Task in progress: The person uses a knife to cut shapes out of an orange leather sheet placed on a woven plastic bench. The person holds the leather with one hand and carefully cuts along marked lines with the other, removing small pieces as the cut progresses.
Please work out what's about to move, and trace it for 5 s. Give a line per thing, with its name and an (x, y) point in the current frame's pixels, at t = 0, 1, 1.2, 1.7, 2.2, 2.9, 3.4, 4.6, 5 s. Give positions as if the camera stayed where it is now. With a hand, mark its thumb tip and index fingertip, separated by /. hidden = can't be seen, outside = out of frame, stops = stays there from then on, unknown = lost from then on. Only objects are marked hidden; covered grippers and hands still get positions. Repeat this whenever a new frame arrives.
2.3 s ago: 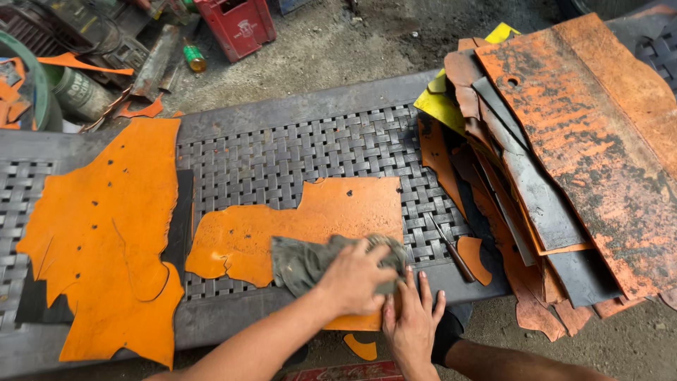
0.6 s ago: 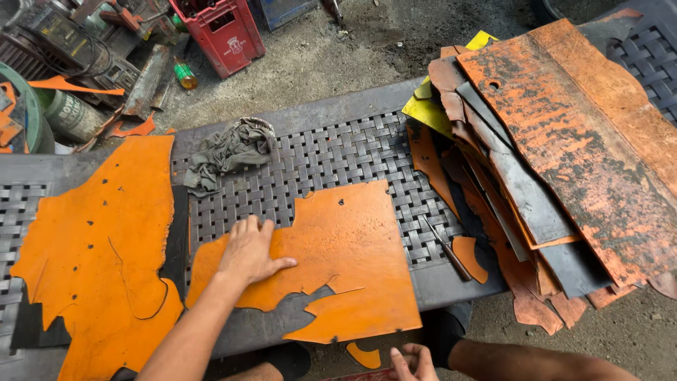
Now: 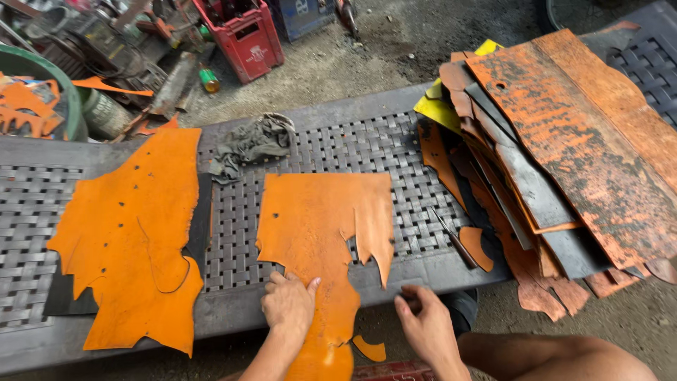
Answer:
L-shaped orange leather sheet: (320, 246) (355, 275) (353, 266) (333, 276) stops
thin wooden-handled knife: (454, 238) (453, 248) (387, 273) (332, 300) (377, 240) (334, 223) (314, 223) stops
small curved orange template piece: (475, 247) (437, 240) (380, 272) (339, 320) (289, 233) stops
left hand: (320, 281)/(286, 286) (336, 291)/(304, 236) (314, 268)/(315, 247) (324, 309)/(334, 309) (282, 246)/(278, 233) (280, 246)/(272, 224) (263, 234)/(261, 213) (274, 247)/(272, 224) (274, 246)/(273, 223)
right hand: (399, 299)/(407, 288) (437, 253)/(445, 247) (387, 284)/(389, 275) (335, 302)/(339, 292) (375, 245)/(372, 230) (307, 231)/(307, 221) (284, 251)/(291, 236) stops

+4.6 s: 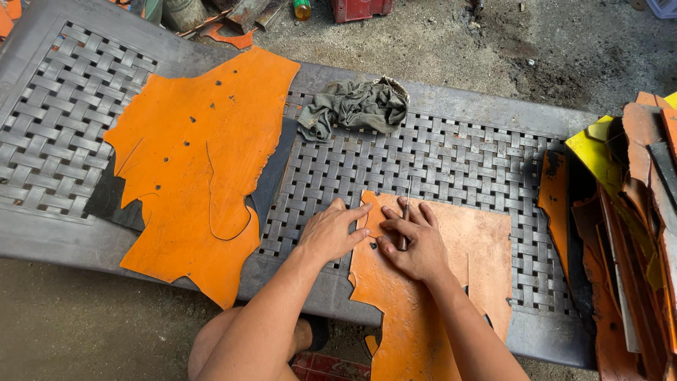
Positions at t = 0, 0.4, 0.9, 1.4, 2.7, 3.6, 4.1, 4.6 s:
left hand: (365, 233)/(367, 206) (367, 233)/(369, 206) (349, 216)/(368, 207) (350, 218)/(366, 207) (369, 234)/(371, 209) (354, 228)/(367, 205) (358, 231)/(366, 212) (364, 222)/(368, 206)

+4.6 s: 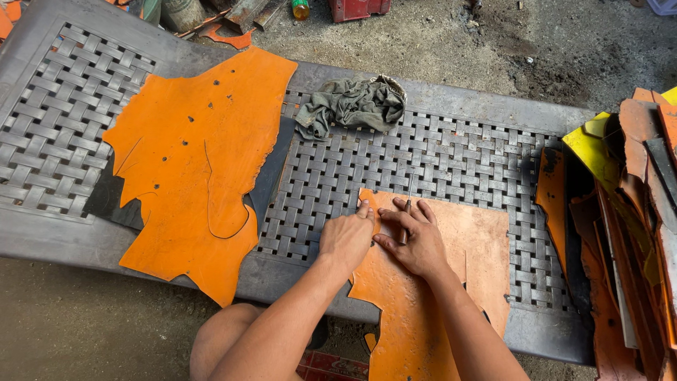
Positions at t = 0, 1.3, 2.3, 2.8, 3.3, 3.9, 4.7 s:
thin wooden-handled knife: (407, 212) (414, 181) (404, 256) (413, 246) (431, 232) (382, 268) (364, 181)
small curved orange template piece: (372, 211) (375, 207) (370, 201) (368, 199) (368, 196) (367, 207) (365, 223)
left hand: (361, 220)/(366, 204) (363, 221)/(363, 219) (364, 222)/(361, 228) (363, 221)/(362, 225) (362, 224)/(362, 227) (374, 209)/(374, 214) (383, 227)/(381, 223)
right hand: (376, 239)/(383, 214) (400, 171)/(390, 184) (390, 239)/(391, 258) (400, 229)/(387, 242) (415, 210)/(402, 222) (364, 253)/(365, 251) (341, 197)/(355, 205)

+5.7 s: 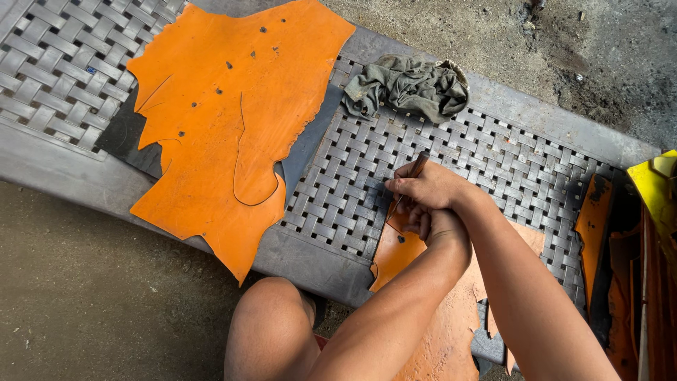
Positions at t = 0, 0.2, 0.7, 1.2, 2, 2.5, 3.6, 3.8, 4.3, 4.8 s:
thin wooden-handled knife: (410, 178) (411, 177) (395, 170) (412, 150) (409, 152) (411, 150) (464, 161) (508, 235) (518, 278) (483, 286)
small curved orange template piece: (399, 217) (399, 216) (399, 213) (401, 212) (402, 212) (401, 212) (399, 211) (395, 216) (393, 228) (429, 238)
left hand: (421, 228)/(417, 217) (422, 227)/(417, 215) (422, 224)/(416, 210) (416, 223)/(414, 201) (417, 222)/(415, 204) (415, 221)/(413, 200) (422, 225)/(415, 205) (408, 246)/(398, 232) (389, 252)/(381, 228) (414, 240)/(418, 216)
right hand: (387, 185)/(398, 197) (388, 185)/(398, 195) (374, 170)/(391, 172) (397, 150)/(402, 159) (392, 154)/(405, 164) (397, 151)/(407, 164) (447, 150)/(445, 166) (490, 216)/(485, 216) (512, 260)/(507, 253) (464, 268)/(470, 256)

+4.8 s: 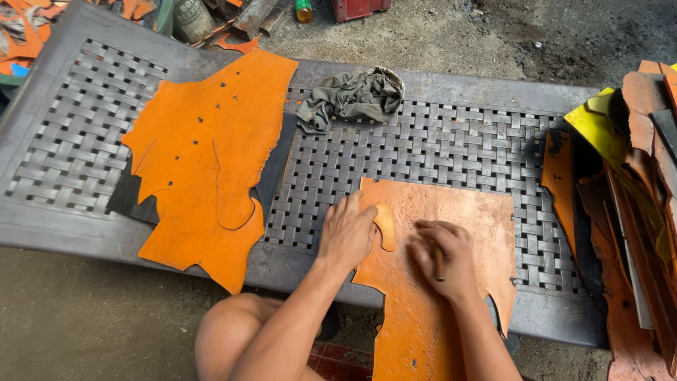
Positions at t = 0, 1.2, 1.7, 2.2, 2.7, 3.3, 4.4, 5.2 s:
thin wooden-handled knife: (437, 257) (403, 225) stops
small curved orange template piece: (385, 225) (387, 201) stops
left hand: (371, 230)/(372, 209) (379, 221)/(380, 200) (364, 216)/(378, 198) (356, 220)/(379, 198) (352, 227)/(379, 200) (353, 226)/(379, 199) (363, 220)/(378, 198) (364, 220)/(378, 199)
right hand: (417, 244)/(420, 232) (380, 231)/(389, 213) stops

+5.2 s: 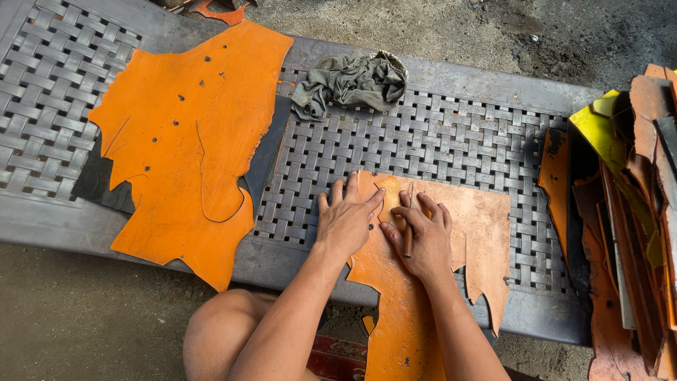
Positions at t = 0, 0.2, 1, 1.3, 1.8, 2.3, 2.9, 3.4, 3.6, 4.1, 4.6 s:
thin wooden-handled knife: (408, 223) (408, 223) (407, 224) (409, 223) (449, 167) (444, 164) (444, 196) (443, 253) (431, 248) (437, 264) (375, 269)
small curved orange template piece: (390, 197) (390, 197) (390, 197) (390, 189) (396, 191) (397, 191) (395, 187) (391, 181) hidden hidden hidden
left hand: (367, 215)/(383, 193) (368, 214)/(383, 192) (374, 214)/(382, 191) (379, 212)/(389, 191) (382, 205)/(390, 193) (385, 205)/(388, 189) (381, 205)/(380, 208) (378, 199)/(378, 204) (386, 196)/(387, 201) (389, 197)/(389, 202) (396, 199)/(396, 202)
right hand: (382, 226)/(394, 214) (383, 226)/(394, 213) (382, 226)/(394, 213) (386, 228)/(395, 212) (434, 149)/(419, 168) (425, 150)/(414, 171) (425, 178)/(417, 196) (426, 226)/(410, 235) (419, 224)/(405, 232) (419, 234)/(405, 236) (366, 248)/(373, 238)

